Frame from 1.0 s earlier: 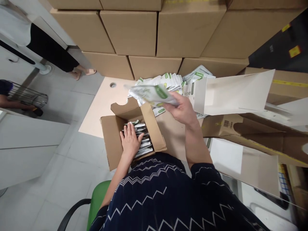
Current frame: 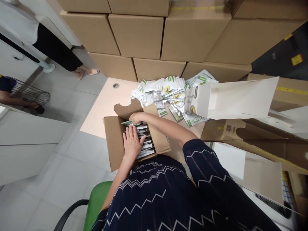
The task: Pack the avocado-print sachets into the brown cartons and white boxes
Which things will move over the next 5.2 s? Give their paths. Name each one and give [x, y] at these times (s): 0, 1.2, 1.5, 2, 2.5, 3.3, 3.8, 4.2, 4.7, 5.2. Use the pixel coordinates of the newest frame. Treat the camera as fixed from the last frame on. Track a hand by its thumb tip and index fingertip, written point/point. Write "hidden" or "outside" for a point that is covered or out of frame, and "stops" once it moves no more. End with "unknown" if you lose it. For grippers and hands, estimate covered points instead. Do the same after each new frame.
avocado-print sachet: [128, 123] [135, 123] [135, 123] hidden hidden hidden hidden hidden hidden hidden
avocado-print sachet: [169, 87] [165, 84] [151, 76] [130, 110] [131, 122] [133, 120] stops
silver pouch with white cap: hidden hidden hidden hidden hidden [157, 104] [160, 112] [162, 117] [162, 118] [165, 104]
right hand: [134, 125]/[134, 124] [160, 88]/[159, 87] [158, 70]/[157, 74] [133, 105]/[131, 106] [135, 122]/[135, 122] unknown

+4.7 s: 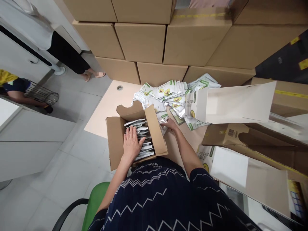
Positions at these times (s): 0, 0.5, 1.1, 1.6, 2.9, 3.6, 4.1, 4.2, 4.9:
silver pouch with white cap: [163, 120] [162, 107] [133, 122] [132, 124] [132, 127] stops
silver pouch with white cap: hidden hidden hidden hidden [171, 112] [167, 118] [168, 100] [157, 100] [134, 122]
right hand: [162, 125]/[165, 122] [166, 106]/[162, 102] [136, 119]/[134, 121] [132, 123]/[133, 123] [171, 115]/[166, 109] [168, 126]/[165, 119] [174, 107]/[172, 100] [167, 106]/[163, 97] [132, 121]/[132, 119]

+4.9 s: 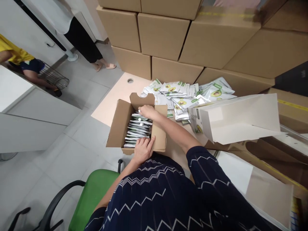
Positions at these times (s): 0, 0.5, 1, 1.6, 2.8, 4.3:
small brown carton: [138, 126] [135, 121] [137, 127] [136, 129] [140, 132] [138, 129]
left hand: [152, 147]/[154, 136] [145, 144]/[149, 134] [128, 150]/[131, 143] [113, 148]/[115, 143] [120, 131]/[106, 120] [124, 134]/[121, 127]
right hand: [139, 113]/[140, 111] [151, 103]/[151, 99] [164, 126]/[162, 122] [156, 119]/[153, 113] [154, 113]/[149, 107] [157, 123]/[155, 116]

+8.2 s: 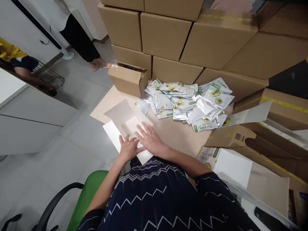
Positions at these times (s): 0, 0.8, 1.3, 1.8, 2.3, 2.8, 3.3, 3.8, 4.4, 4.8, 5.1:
white Super Meal box: [129, 130] [123, 129] [117, 131] [129, 128] [144, 125] [146, 125] stops
avocado-print sachet: [142, 106] [142, 106] [153, 104] [170, 101] [143, 129] [148, 139] [148, 140] [151, 139] stops
avocado-print sachet: hidden hidden hidden hidden hidden hidden hidden [184, 115] [184, 115] [184, 116] [189, 118]
left hand: [143, 146]/[141, 140] [128, 146]/[128, 147] [122, 148]/[124, 148] [130, 145]/[132, 147] [144, 145]/[142, 144] [145, 145]/[144, 140] [145, 144]/[146, 139] [143, 143]/[144, 145] [143, 143]/[147, 143] [144, 143]/[147, 143] [145, 143]/[150, 140]
right hand: [142, 142]/[136, 133] [148, 111]/[146, 112] unknown

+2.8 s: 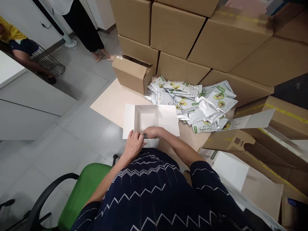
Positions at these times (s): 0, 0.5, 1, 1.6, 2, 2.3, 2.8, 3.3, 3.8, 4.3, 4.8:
avocado-print sachet: hidden hidden [186, 115] [186, 115] [185, 116] [191, 118] [151, 120] [144, 130] [152, 135] stops
avocado-print sachet: hidden hidden hidden hidden hidden hidden [193, 118] [193, 118] [193, 118] [191, 118] [189, 109]
left hand: [144, 142]/[143, 137] [145, 141]/[145, 135] [143, 139]/[143, 141] [143, 140]/[146, 140] [144, 139]/[147, 139] [145, 139]/[150, 137] [145, 140]/[149, 140] [145, 140]/[147, 138] [145, 139]/[147, 133] [146, 139]/[147, 135] [146, 139]/[148, 135]
right hand: [147, 138]/[145, 138] [147, 135]/[148, 137] [157, 124]/[155, 126] [188, 110]/[185, 102] [183, 112]/[183, 107] [200, 104]/[196, 102] [160, 122]/[156, 122] [147, 133]/[146, 132] [152, 129]/[150, 131] [177, 120]/[184, 118] [193, 114]/[192, 114]

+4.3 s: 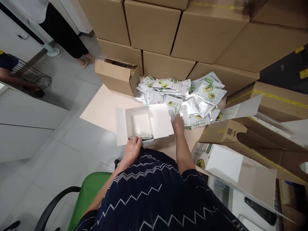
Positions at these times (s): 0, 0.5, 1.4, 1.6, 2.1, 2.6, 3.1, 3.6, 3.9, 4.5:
avocado-print sachet: [183, 115] [178, 107] [136, 134] [138, 135] [145, 135] [145, 135] [145, 135] [145, 135] [145, 135] hidden
avocado-print sachet: hidden hidden [174, 109] [174, 109] [174, 109] [175, 109] [177, 111] [179, 108] [191, 96] [136, 129]
left hand: [140, 143]/[142, 139] [141, 144]/[142, 139] [140, 144]/[142, 138] [140, 143]/[141, 136] [139, 143]/[139, 131] [139, 143]/[141, 134] [139, 143]/[141, 134] stops
right hand: [170, 119]/[177, 116] [183, 112]/[183, 112] [142, 137]/[139, 134] [141, 138]/[140, 136] [146, 127]/[144, 127] [173, 116]/[174, 117] [182, 112]/[180, 112] [184, 110]/[182, 112] [206, 106]/[202, 106] [138, 125]/[135, 125]

